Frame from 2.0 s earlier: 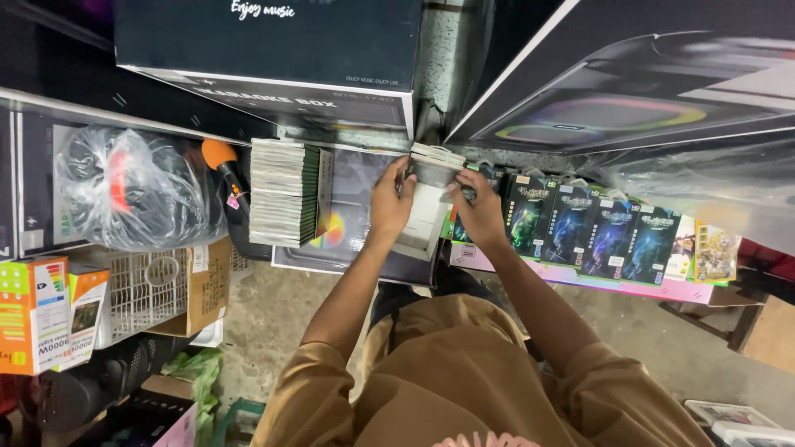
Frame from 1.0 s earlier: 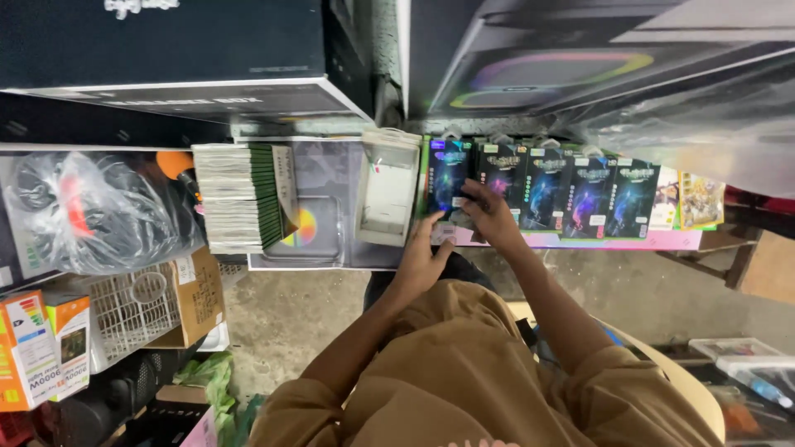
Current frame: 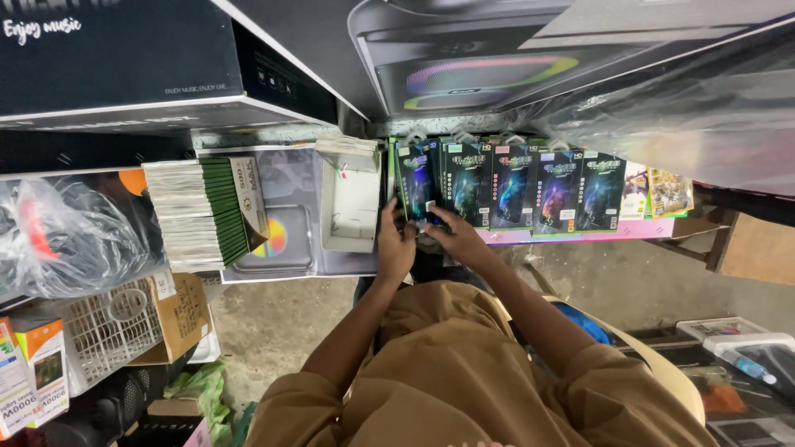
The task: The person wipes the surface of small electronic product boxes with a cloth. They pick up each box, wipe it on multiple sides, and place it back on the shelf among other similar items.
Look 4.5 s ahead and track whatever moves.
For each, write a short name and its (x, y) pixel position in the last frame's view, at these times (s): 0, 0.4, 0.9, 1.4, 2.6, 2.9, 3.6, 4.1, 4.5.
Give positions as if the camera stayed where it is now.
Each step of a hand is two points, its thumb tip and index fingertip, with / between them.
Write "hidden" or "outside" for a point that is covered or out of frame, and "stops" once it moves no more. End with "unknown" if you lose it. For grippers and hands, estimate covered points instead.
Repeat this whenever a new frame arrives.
holographic screen protector box: (419, 180) (410, 195) (282, 242) (18, 354) outside outside outside outside outside
grey cloth: (429, 241) (434, 241) (362, 243) (190, 317) outside outside outside outside outside
left hand: (410, 222)/(395, 198) (410, 236)/(404, 218) (315, 253)/(306, 234) (39, 317)/(104, 268) outside outside outside outside outside
right hand: (426, 228)/(429, 207) (436, 224)/(435, 205) (357, 226)/(348, 215) (165, 303)/(151, 281) outside outside unknown

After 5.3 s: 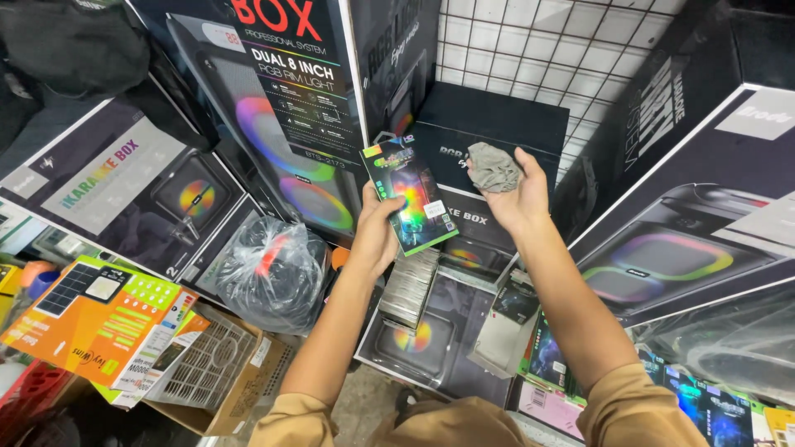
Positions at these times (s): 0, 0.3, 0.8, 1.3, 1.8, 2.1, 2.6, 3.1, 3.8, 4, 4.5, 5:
holographic screen protector box: (410, 195) (409, 192) (421, 194) (427, 204) (427, 210) (428, 213) (424, 206) (426, 177) (419, 193) (418, 200) (418, 188) (422, 193)
grey cloth: (492, 168) (491, 176) (480, 173) (440, 171) (447, 160) (447, 161) hidden hidden (428, 211) (460, 190) (489, 180) (479, 180)
left hand: (401, 199)/(391, 174) (388, 192)/(396, 175) (392, 189)/(415, 172) (406, 197)/(427, 178) (406, 199)/(434, 193) (409, 196)/(438, 197) (403, 186)/(433, 187) (393, 183)/(411, 185) (391, 186)/(421, 183) (381, 185)/(423, 185) (346, 189)/(414, 183) (355, 191)/(421, 188)
right hand: (518, 150)/(485, 145) (511, 160)/(480, 154) (502, 163)/(480, 140) (437, 193)/(435, 162) (450, 177)/(448, 147) (449, 172)/(446, 141) (433, 195)/(425, 166) (412, 225)/(398, 198) (445, 200)/(424, 183) (479, 177)/(459, 159) (504, 170)/(493, 152) (484, 178)/(480, 156)

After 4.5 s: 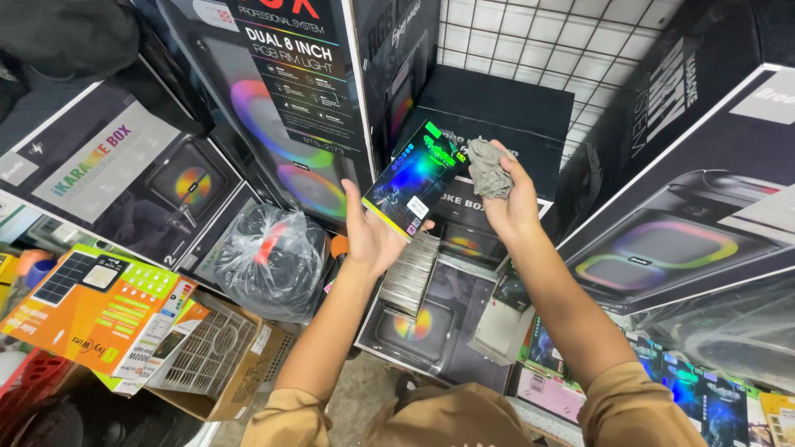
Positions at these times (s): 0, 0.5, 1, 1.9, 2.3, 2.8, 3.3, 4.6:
holographic screen protector box: (416, 178) (420, 182) (424, 193) (422, 184) stops
grey cloth: (488, 169) (479, 170) (465, 174) (426, 210) (411, 208) (409, 244) (490, 202) (497, 203)
left hand: (342, 178)/(412, 172) (351, 181)/(419, 177) (381, 186)/(431, 189) (383, 185)/(422, 180) (381, 182)/(415, 193) (371, 180)/(408, 177) (377, 183)/(410, 170) (412, 193)/(417, 189)
right hand: (504, 159)/(493, 140) (483, 167)/(480, 144) (459, 173)/(456, 151) (431, 215)/(422, 191) (418, 236)/(405, 212) (418, 262)/(399, 250) (508, 192)/(497, 170) (507, 197)/(504, 172)

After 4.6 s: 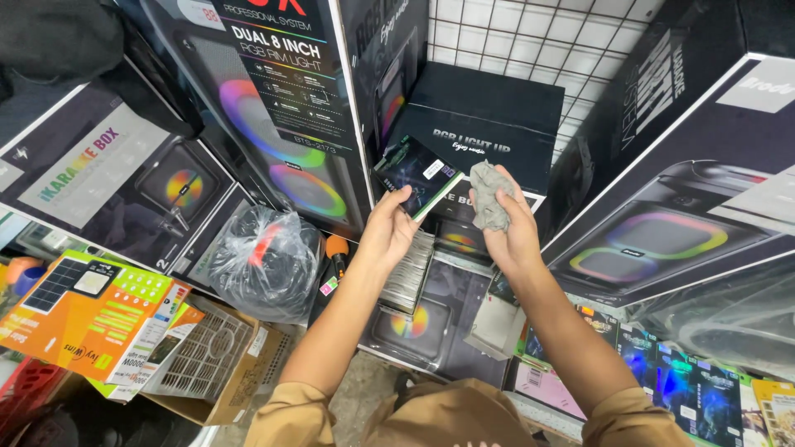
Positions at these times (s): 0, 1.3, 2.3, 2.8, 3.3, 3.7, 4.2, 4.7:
holographic screen protector box: (416, 175) (423, 184) (412, 184) (407, 180) (412, 182) (413, 188) (398, 189) (407, 196)
grey cloth: (489, 196) (442, 188) (475, 196) (490, 195) (486, 202) (484, 204) (483, 205) (475, 195)
left hand: (405, 188)/(410, 183) (415, 194)/(420, 194) (410, 194)/(406, 192) (407, 204)/(408, 184) (409, 207)/(399, 184) (412, 204)/(387, 168) (371, 185)/(411, 194) (379, 186)/(422, 180)
right hand: (499, 190)/(496, 165) (453, 212)/(443, 182) (485, 190)/(481, 167) (521, 186)/(492, 169) (505, 193)/(486, 180) (499, 200)/(482, 182) (502, 200)/(482, 179) (494, 188)/(482, 165)

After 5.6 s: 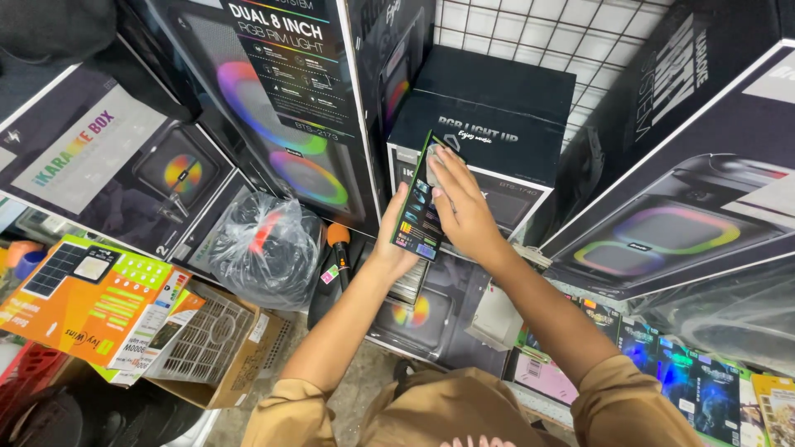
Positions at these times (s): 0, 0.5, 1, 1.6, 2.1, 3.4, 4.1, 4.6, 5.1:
holographic screen protector box: (421, 201) (428, 206) (426, 205) (433, 171) (424, 171) (413, 184) (422, 192) stops
grey cloth: (435, 166) (442, 149) (433, 158) (403, 180) (385, 212) (493, 178) (475, 174) (466, 179) (451, 176)
left hand: (401, 184)/(432, 185) (408, 186)/(443, 191) (410, 180)/(443, 182) (398, 178)/(422, 177) (387, 171)/(434, 169) (349, 174)/(412, 173) (348, 181)/(421, 181) (359, 182)/(429, 183) (363, 179)/(433, 178)
right hand: (438, 191)/(431, 159) (447, 171)/(442, 141) (438, 184)/(429, 152) (415, 217)/(400, 190) (402, 238)/(384, 216) (509, 169)/(498, 150) (474, 181)/(469, 158) (460, 183)/(457, 158) (455, 192)/(448, 169)

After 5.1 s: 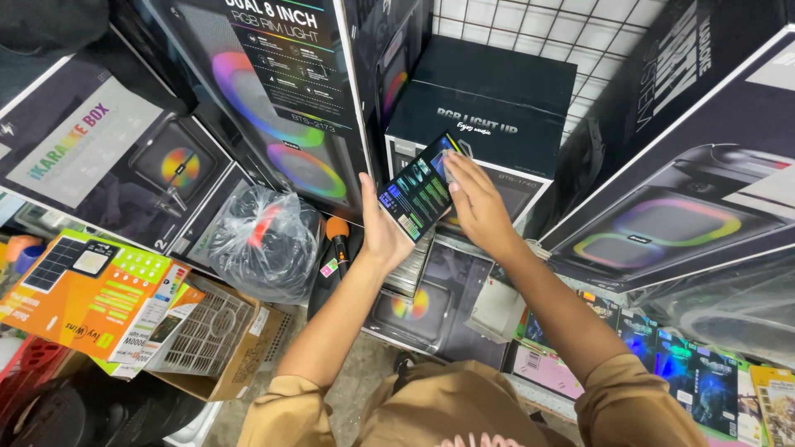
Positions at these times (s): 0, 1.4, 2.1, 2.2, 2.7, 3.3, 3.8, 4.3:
holographic screen protector box: (420, 187) (421, 176) (405, 174) (402, 173) (398, 174) (410, 182) (418, 188) (436, 199)
grey cloth: (448, 168) (401, 220) (462, 208) (468, 203) (483, 195) (487, 189) (485, 182) (471, 156)
left hand: (359, 171)/(430, 170) (356, 169)/(416, 174) (340, 170)/(407, 159) (334, 176)/(400, 161) (368, 180)/(406, 165) (401, 190)/(409, 165) (409, 193)/(418, 172) (426, 199)/(431, 181)
right hand: (453, 184)/(446, 161) (414, 236)/(398, 224) (480, 189)/(462, 177) (487, 185)/(468, 173) (506, 181)/(485, 167) (503, 192)/(481, 168) (505, 172)/(487, 157) (478, 152)/(473, 130)

